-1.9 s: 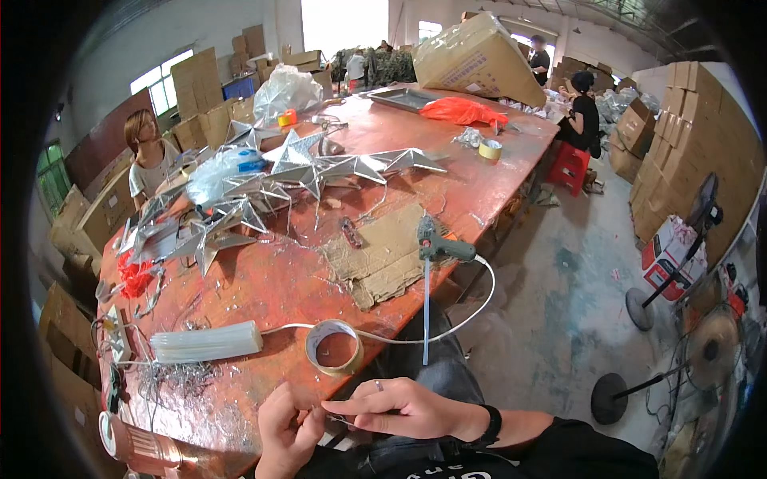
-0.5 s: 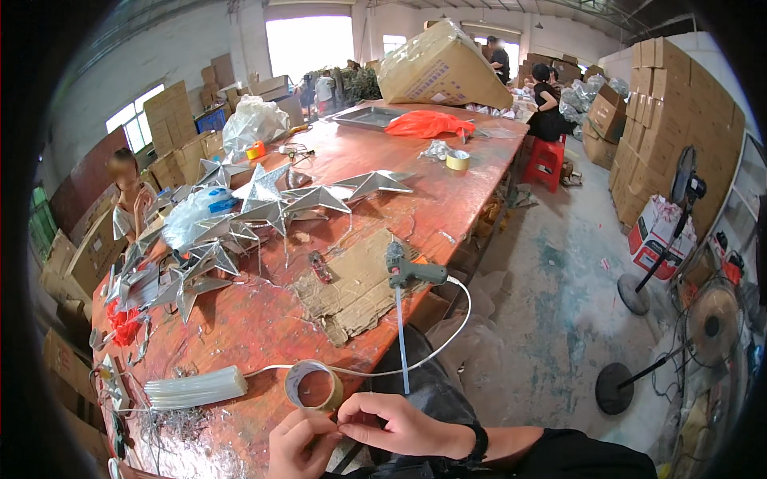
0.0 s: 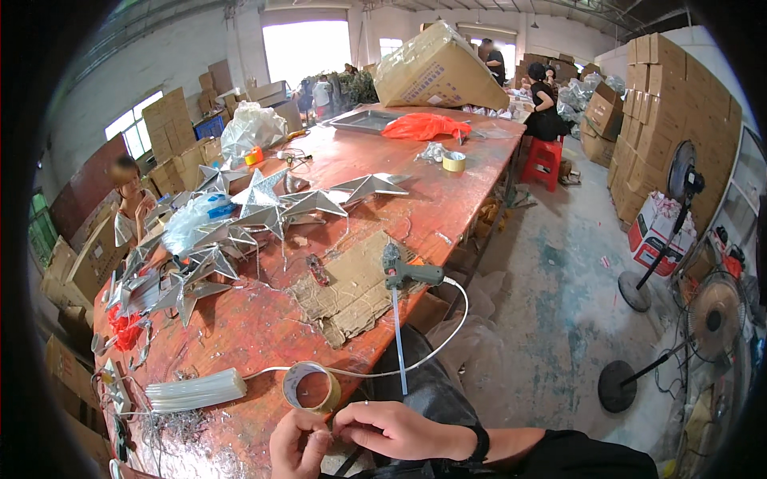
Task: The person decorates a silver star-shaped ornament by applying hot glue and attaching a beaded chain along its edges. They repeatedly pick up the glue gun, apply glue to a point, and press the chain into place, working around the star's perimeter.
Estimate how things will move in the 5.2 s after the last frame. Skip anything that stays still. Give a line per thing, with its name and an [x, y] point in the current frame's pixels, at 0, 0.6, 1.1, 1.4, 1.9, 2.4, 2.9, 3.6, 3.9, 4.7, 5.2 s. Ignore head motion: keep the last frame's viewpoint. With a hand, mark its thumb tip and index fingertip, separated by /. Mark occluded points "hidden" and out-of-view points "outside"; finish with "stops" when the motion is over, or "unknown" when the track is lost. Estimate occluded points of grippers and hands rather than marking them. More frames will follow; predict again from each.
left hand: [316, 429]/[320, 433] [348, 452]/[351, 450] [353, 460]/[354, 445] [340, 454]/[337, 442] [340, 454]/[334, 451] [337, 456]/[335, 451] [340, 454]/[335, 449] [337, 465]/[330, 460] [330, 463]/[324, 455] [309, 459]/[311, 455] [313, 463]/[319, 457]
right hand: [349, 433]/[340, 426] [349, 439]/[349, 431] [354, 448]/[349, 438] [350, 452]/[348, 442] [348, 454]/[346, 444] [345, 451]/[345, 443] [345, 449]/[344, 442] [341, 459]/[336, 451] [337, 460]/[331, 450] [307, 459]/[308, 449] [317, 462]/[306, 449]

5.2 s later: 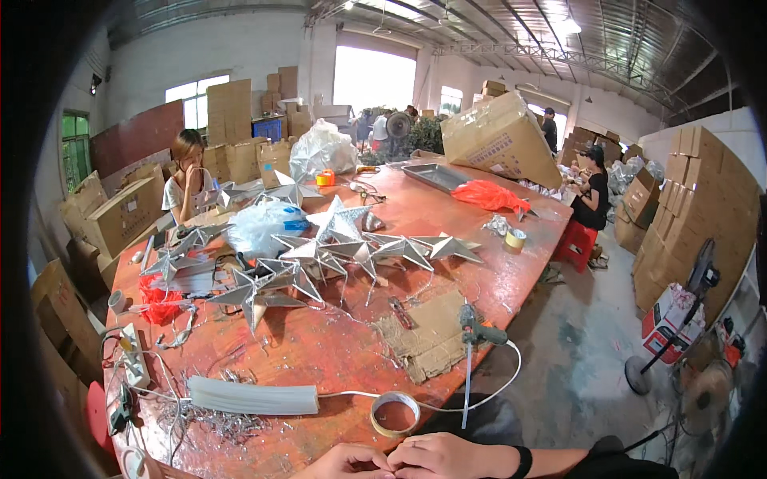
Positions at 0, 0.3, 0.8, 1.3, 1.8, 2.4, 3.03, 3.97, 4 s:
silver star ornament: [452, 245] [452, 245] [452, 245] [452, 245] [452, 245] [452, 245] [465, 241] [398, 403] [399, 402]
left hand: [384, 478]/[390, 473] [377, 471]/[378, 467] [372, 465]/[374, 465] [344, 434]/[328, 426] [338, 425]/[327, 420] [357, 437]/[339, 424] [368, 447]/[364, 438] [300, 414]/[353, 429] [304, 411]/[351, 429]
right hand: [400, 475]/[393, 464] [394, 469]/[382, 461] [409, 449]/[405, 443] [528, 398]/[534, 405] [597, 330]/[597, 329] [499, 270]/[507, 267] [488, 244]/[492, 255] [462, 412]/[474, 418] [462, 411]/[480, 417]

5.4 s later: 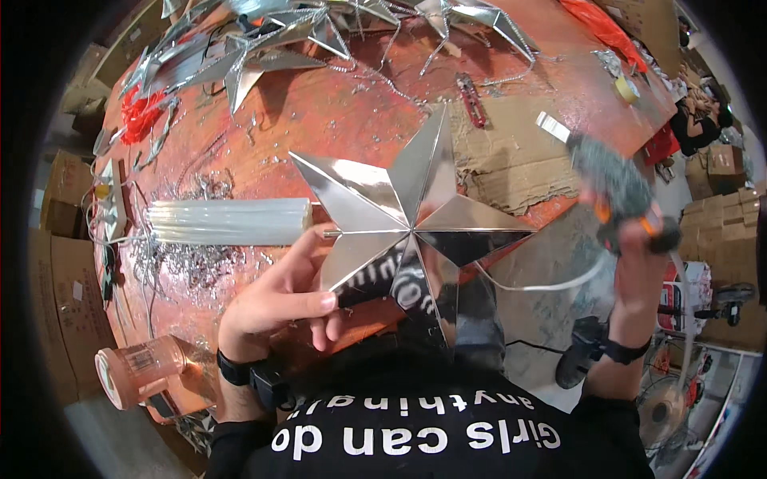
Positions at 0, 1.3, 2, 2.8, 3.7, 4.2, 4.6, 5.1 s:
silver star ornament: [412, 231] [422, 245] [423, 243] [424, 241] [429, 234] [430, 229] [431, 224] [413, 260]
green hot glue gun: [616, 186] [522, 286] [518, 311] [516, 338] [514, 368] [514, 380] [510, 384] [589, 164]
left hand: [339, 296]/[348, 235] [337, 286]/[341, 238] [337, 286]/[340, 238] [340, 285]/[343, 236] [342, 284]/[343, 237] [345, 280]/[345, 235] [346, 278]/[345, 235] [373, 355]/[351, 348]
right hand: [617, 212]/[610, 187] [530, 377]/[545, 269] [537, 409]/[549, 285] [542, 417]/[563, 309] [535, 433]/[549, 334] [535, 437]/[554, 343] [527, 437]/[547, 347] [589, 176]/[595, 157]

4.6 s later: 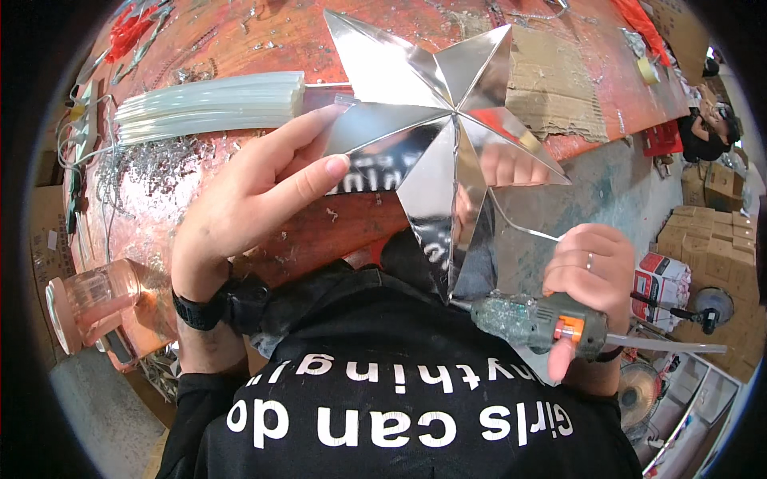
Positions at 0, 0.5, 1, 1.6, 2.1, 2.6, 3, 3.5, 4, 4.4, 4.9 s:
silver star ornament: [454, 113] [442, 132] stops
green hot glue gun: [536, 323] [612, 117] [575, 76] stops
silver beaded chain: hidden hidden hidden hidden [213, 200] [271, 279] [480, 326] [509, 373] [544, 335] [512, 300] [515, 247]
left hand: [338, 164]/[341, 124] [360, 272]/[331, 265] [178, 172]/[171, 165] unknown
right hand: [546, 396]/[567, 289] [607, 130]/[614, 116] [590, 103]/[588, 77] [705, 218]/[690, 194] [601, 380]/[623, 292] [678, 384]/[667, 287] [466, 462]/[447, 156] [512, 388]/[552, 358] [516, 385]/[582, 218] [556, 317]/[548, 317] [577, 288]/[576, 295]

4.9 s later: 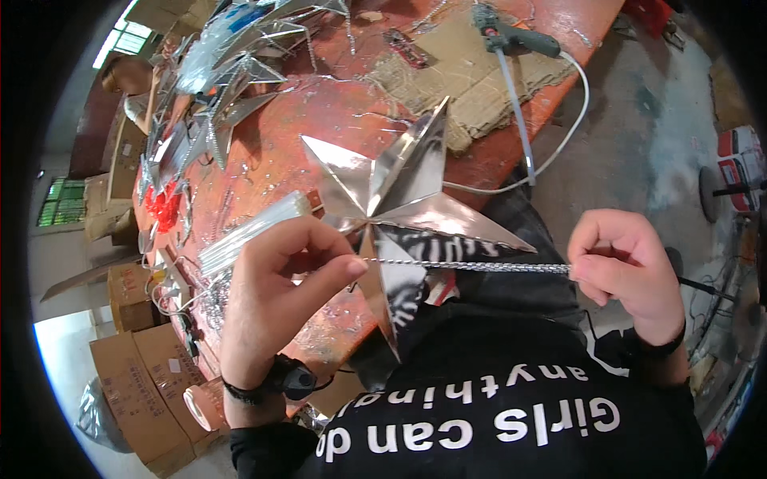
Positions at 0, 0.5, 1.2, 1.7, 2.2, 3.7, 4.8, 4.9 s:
silver beaded chain: [473, 266] [479, 253] [483, 242] [475, 244] [476, 238] [466, 236] [457, 235] [456, 234]
left hand: [357, 267]/[346, 256] [354, 237]/[346, 233] [361, 227]/[352, 229] [337, 217]/[338, 195] [360, 252]/[370, 221] stops
right hand: [577, 266]/[582, 273] [591, 261]/[593, 274] [589, 254]/[594, 267] [590, 253]/[592, 265] [583, 267]/[587, 269] [564, 255]/[570, 260] [533, 253]/[538, 258] [528, 251]/[531, 255]

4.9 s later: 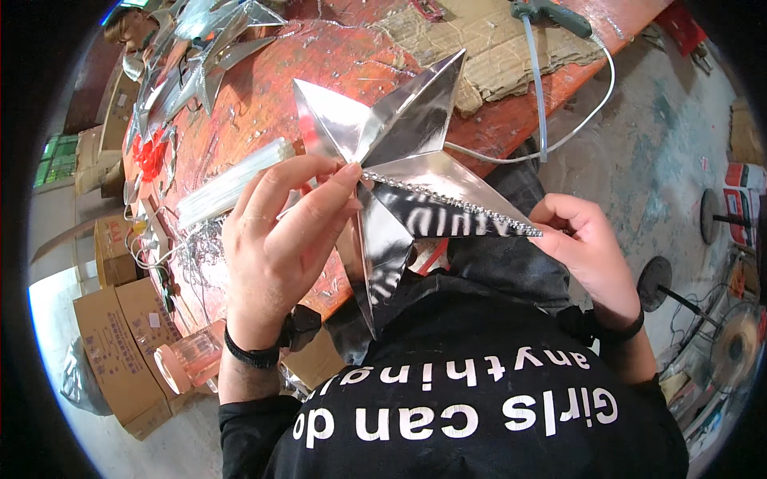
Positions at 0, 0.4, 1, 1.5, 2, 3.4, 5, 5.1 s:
green hot glue gun: [543, 10] [543, 10] [528, 3] outside [405, 223] [406, 277] [413, 358] [418, 362]
silver beaded chain: [455, 201] [454, 203] [440, 190] stops
left hand: [348, 205]/[355, 174] [346, 207]/[351, 171] [151, 205]/[150, 176] [218, 202]/[222, 194] [250, 198]/[254, 198] [260, 199]/[257, 215] [244, 193]/[256, 182] [247, 194]/[255, 185]
right hand: [531, 233]/[533, 238] [522, 225]/[521, 208] [557, 26]/outside [645, 28]/[615, 6] [528, 389]/[554, 174] [509, 405]/[526, 220] [473, 415]/[506, 308] [476, 417]/[512, 310]

